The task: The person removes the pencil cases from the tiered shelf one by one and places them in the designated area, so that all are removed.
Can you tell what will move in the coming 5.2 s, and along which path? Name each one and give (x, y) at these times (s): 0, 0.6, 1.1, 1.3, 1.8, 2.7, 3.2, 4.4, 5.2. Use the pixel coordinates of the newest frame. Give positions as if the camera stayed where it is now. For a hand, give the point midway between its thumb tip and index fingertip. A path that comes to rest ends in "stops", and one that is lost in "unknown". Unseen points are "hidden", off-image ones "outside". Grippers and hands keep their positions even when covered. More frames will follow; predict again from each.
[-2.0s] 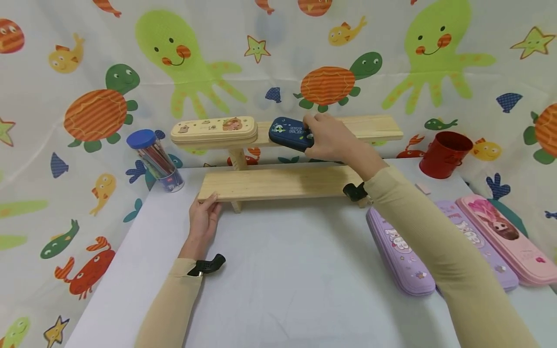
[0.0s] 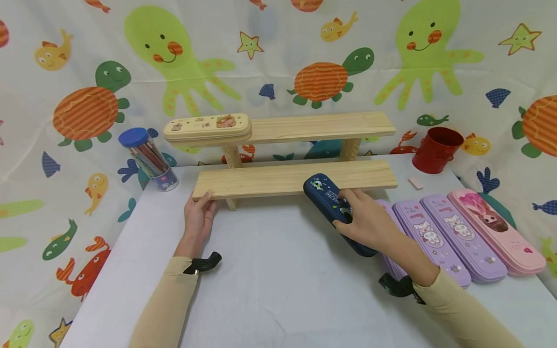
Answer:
dark blue panda pencil case: (340, 215) (349, 236) (356, 238) (359, 241) (360, 244) (351, 256) stops
right hand: (331, 209) (335, 229) (341, 228) (342, 231) (343, 232) (309, 190) (281, 160) (231, 130) (226, 132)

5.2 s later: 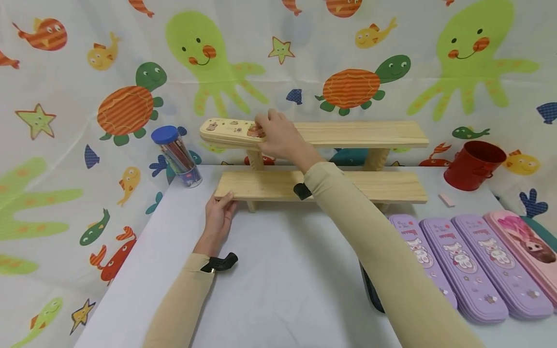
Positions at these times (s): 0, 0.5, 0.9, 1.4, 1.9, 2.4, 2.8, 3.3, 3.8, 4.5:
cream cartoon pencil case: (241, 132) (255, 135) (260, 137) (272, 144) (281, 156) (299, 174) (312, 197) (316, 211) (320, 237) (318, 248)
right hand: (253, 135) (260, 139) (265, 143) (273, 150) (288, 162) (304, 178) (312, 197) (320, 219) (322, 243) (315, 255)

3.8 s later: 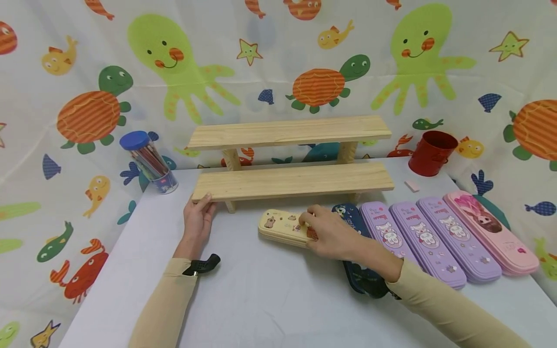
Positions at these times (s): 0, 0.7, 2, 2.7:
cream cartoon pencil case: (298, 230) (296, 241) (318, 247) (320, 248)
right hand: (299, 235) (293, 247) (306, 250) (304, 248)

